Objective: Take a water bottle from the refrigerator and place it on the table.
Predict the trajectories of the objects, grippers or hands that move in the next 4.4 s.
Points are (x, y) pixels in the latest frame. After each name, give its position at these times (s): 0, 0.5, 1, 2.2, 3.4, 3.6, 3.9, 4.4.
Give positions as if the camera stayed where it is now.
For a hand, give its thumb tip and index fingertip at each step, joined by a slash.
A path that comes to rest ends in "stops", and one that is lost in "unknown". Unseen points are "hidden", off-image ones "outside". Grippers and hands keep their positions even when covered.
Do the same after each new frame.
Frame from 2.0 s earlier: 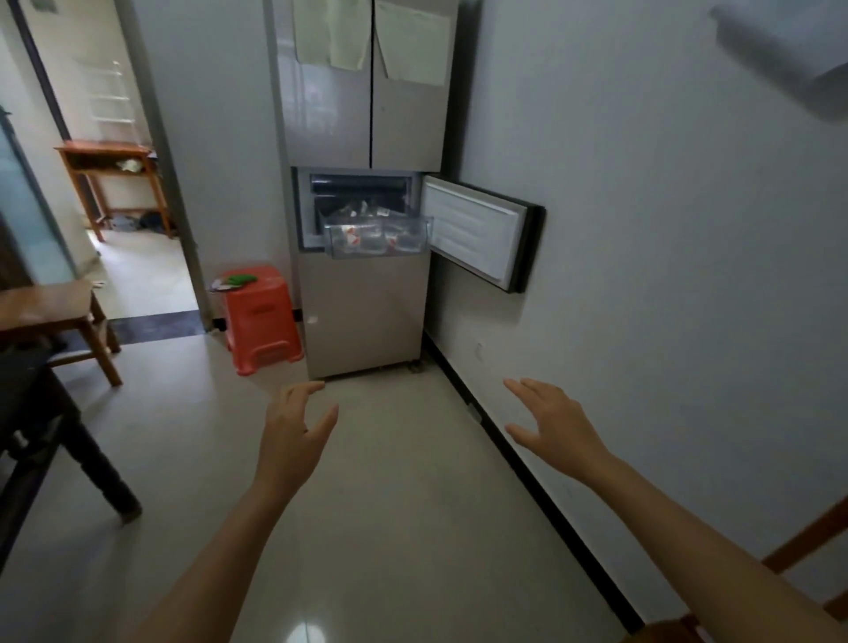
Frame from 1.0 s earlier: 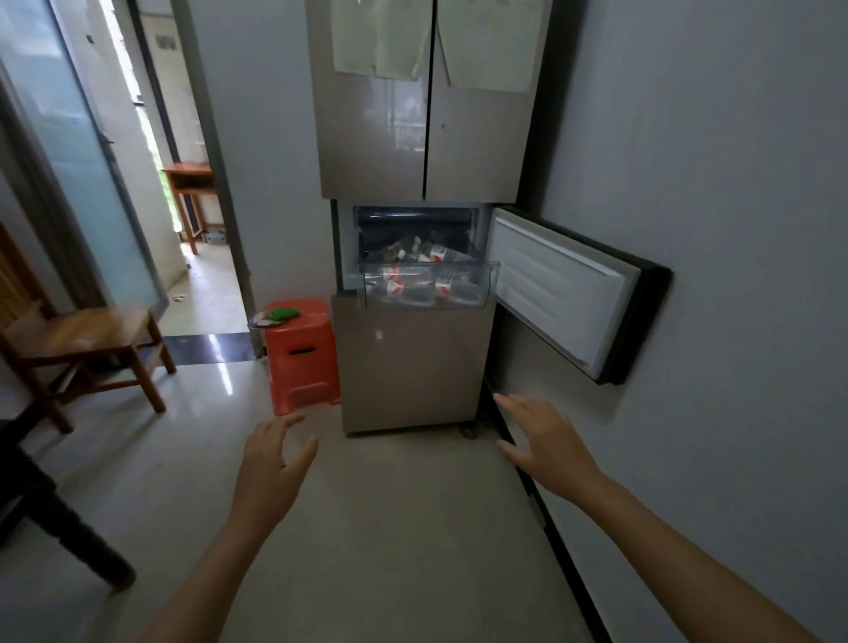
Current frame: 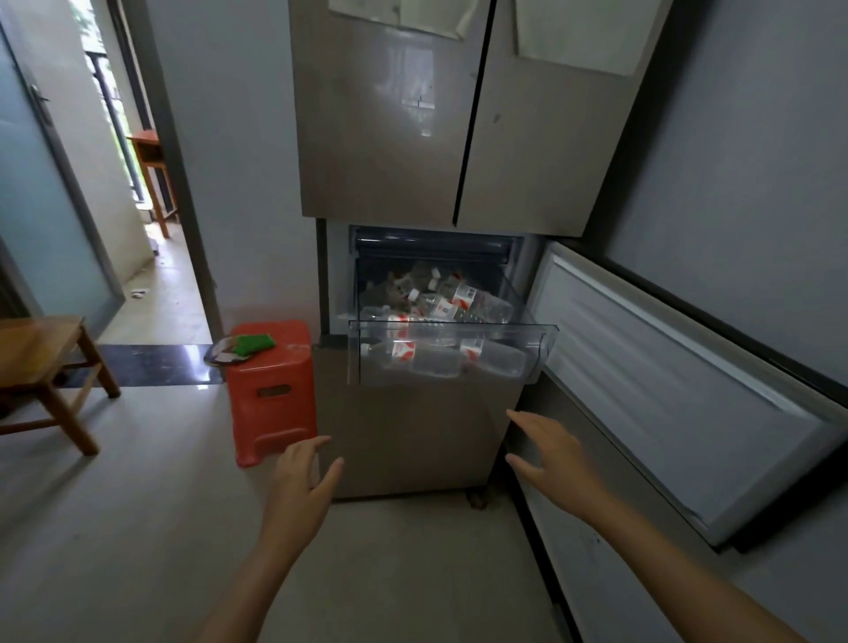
clear water bottle with red label: (444, 312) (444, 312) (444, 312) (443, 312) (473, 302) stops
clear water bottle with red label: (413, 326) (413, 326) (413, 326) (413, 326) (424, 328) (426, 313) (436, 295) (452, 269)
left hand: (336, 462)/(330, 438) (362, 351)/(357, 336) (389, 308)/(379, 309) (387, 320)/(379, 327) (406, 315)/(385, 329) (413, 302)/(370, 300) (432, 289)/(387, 271) (455, 283)/(434, 242)
right hand: (503, 450)/(505, 401) (460, 342)/(461, 312) (461, 332)/(459, 309) (424, 322)/(418, 292) (463, 305)/(474, 275) stops

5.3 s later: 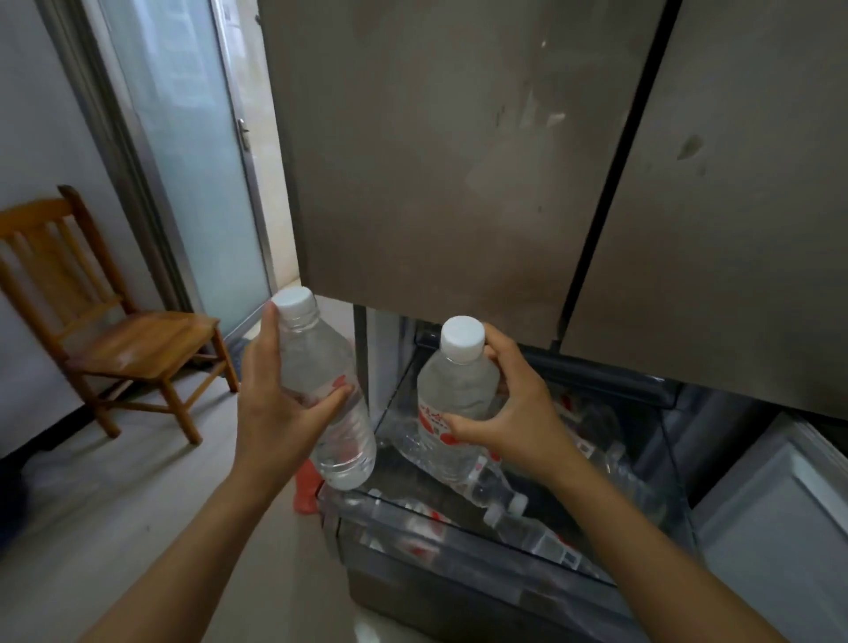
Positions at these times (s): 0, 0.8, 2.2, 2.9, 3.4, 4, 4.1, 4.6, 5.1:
clear water bottle with red label: (454, 404) (120, 578) hidden hidden hidden hidden hidden hidden hidden
clear water bottle with red label: (325, 391) outside hidden hidden hidden hidden hidden hidden hidden
left hand: (357, 388)/(281, 300) outside unknown
right hand: (435, 421)/(462, 319) (102, 596)/(55, 493) unknown

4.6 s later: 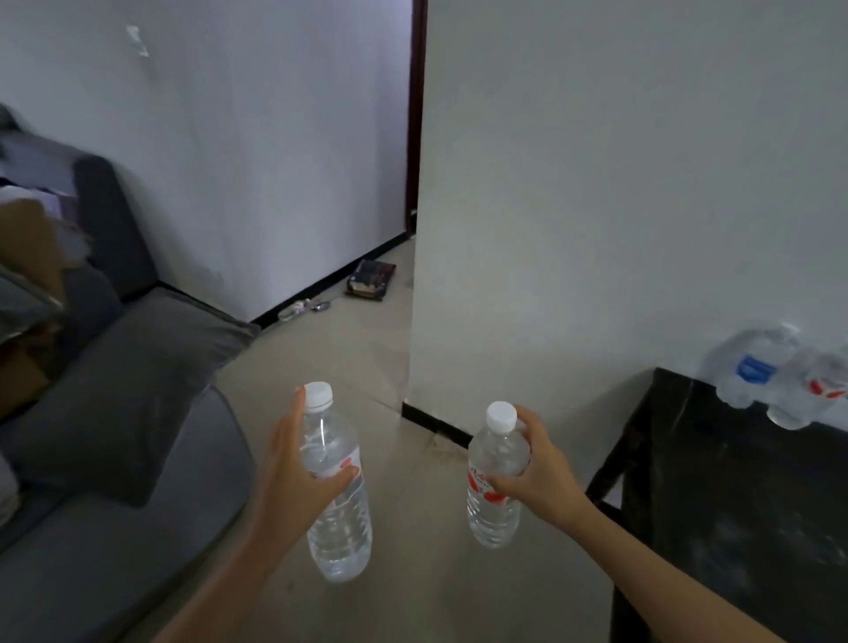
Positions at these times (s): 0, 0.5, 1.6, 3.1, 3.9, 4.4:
clear water bottle with red label: (497, 477) (494, 373) (577, 373) outside outside outside
clear water bottle with red label: (333, 484) (376, 376) (500, 329) outside outside outside
left hand: (353, 471)/(306, 390) (392, 358)/(362, 299) (511, 317)/(520, 274) outside outside outside
right hand: (477, 475)/(500, 412) (482, 371)/(498, 325) (574, 364)/(627, 347) outside outside outside

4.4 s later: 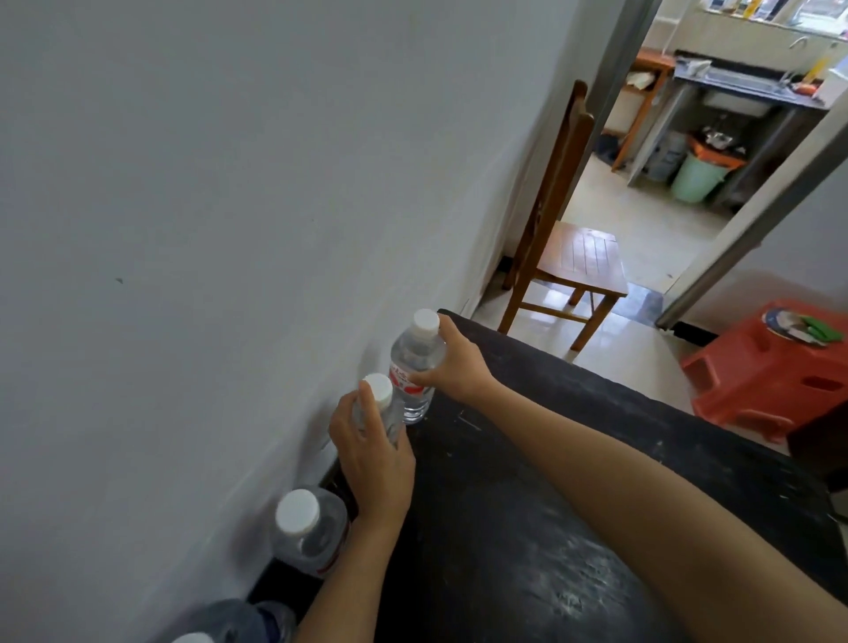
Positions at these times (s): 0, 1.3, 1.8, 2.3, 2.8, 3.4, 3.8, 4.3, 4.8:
clear water bottle with red label: (415, 367) (399, 374) (399, 374) (399, 374) (399, 374) (399, 374) hidden hidden hidden
left hand: (408, 425)/(360, 374) (427, 431)/(377, 371) (490, 603)/(460, 521) outside outside unknown
right hand: (404, 371)/(422, 317) (495, 432)/(512, 376) outside/(682, 538) outside unknown

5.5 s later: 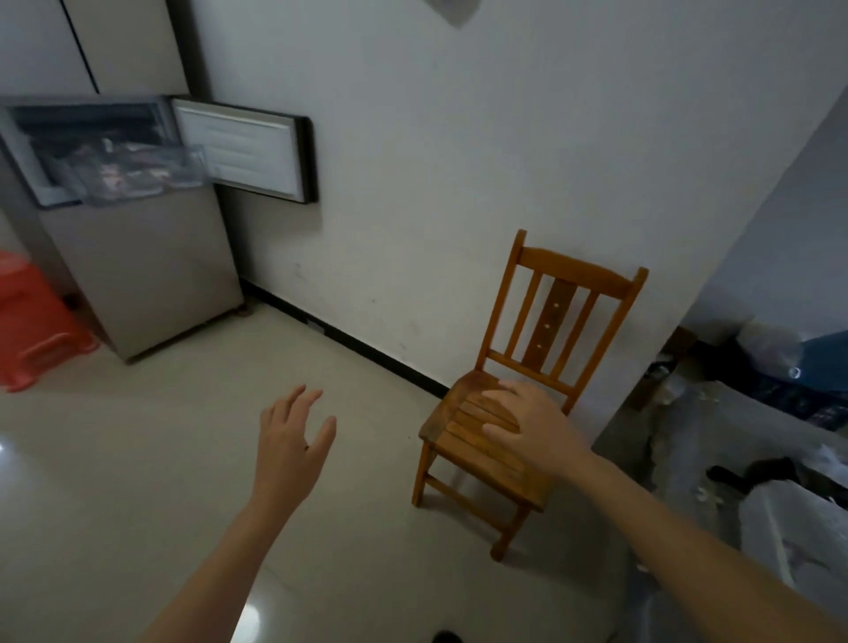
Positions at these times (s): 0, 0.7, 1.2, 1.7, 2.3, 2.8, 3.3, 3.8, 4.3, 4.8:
left hand: (333, 419)/(319, 397) (257, 351)/(236, 336) (194, 271)/(172, 258) (207, 230)/(188, 225) (214, 186)/(194, 188) (156, 190)/(138, 189) (134, 184)/(121, 184) (114, 158)/(100, 153) (96, 151)/(87, 157) (87, 155)/(81, 163)
right hand: (480, 417)/(477, 386) (392, 311)/(382, 294) (320, 236)/(312, 220) (308, 206)/(300, 191) (282, 174)/(271, 162) (230, 174)/(220, 164) (200, 165)/(191, 159) (162, 146)/(155, 141) (143, 152)/(138, 151) (148, 178)/(143, 179)

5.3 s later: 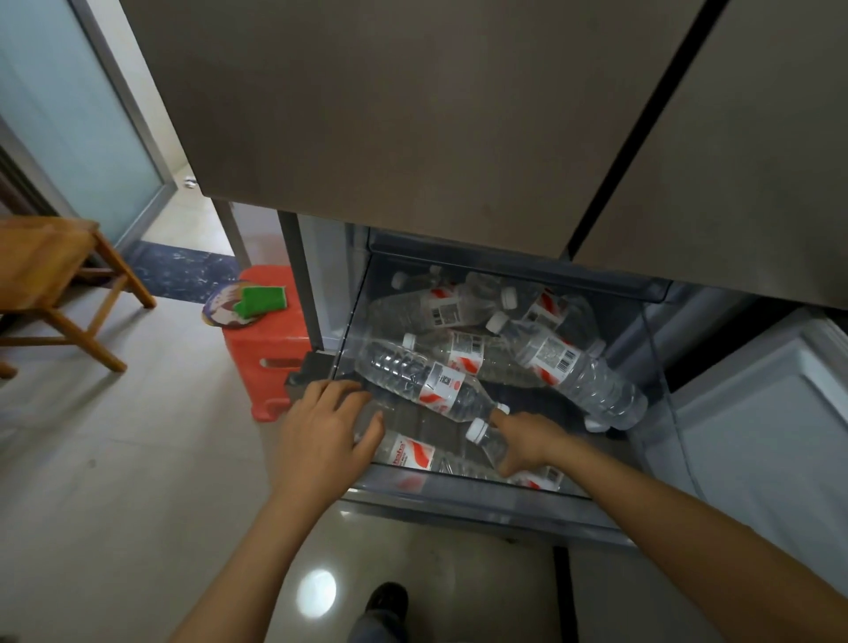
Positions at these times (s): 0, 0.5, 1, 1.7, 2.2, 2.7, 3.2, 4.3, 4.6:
clear water bottle with red label: (527, 464) (585, 424) (567, 420) (568, 421) (568, 422) (568, 419) (565, 419) (278, 326) (74, 434)
clear water bottle with red label: (427, 459) (427, 459) (424, 459) (449, 431) (427, 427) (413, 428) (418, 416) outside outside
left hand: (374, 412)/(363, 407) (385, 420)/(369, 414) (367, 454)/(399, 420) (412, 420)/(436, 379) (434, 452)/(448, 396) (418, 470)/(423, 380) (437, 446)/(421, 372) outside outside
right hand: (497, 472)/(488, 424) (581, 432)/(626, 352) (551, 430)/(597, 363) (555, 427)/(599, 362) (547, 425)/(593, 362) (544, 424)/(605, 356) (547, 433)/(594, 368) (279, 301)/(302, 132) (93, 384)/(82, 255)

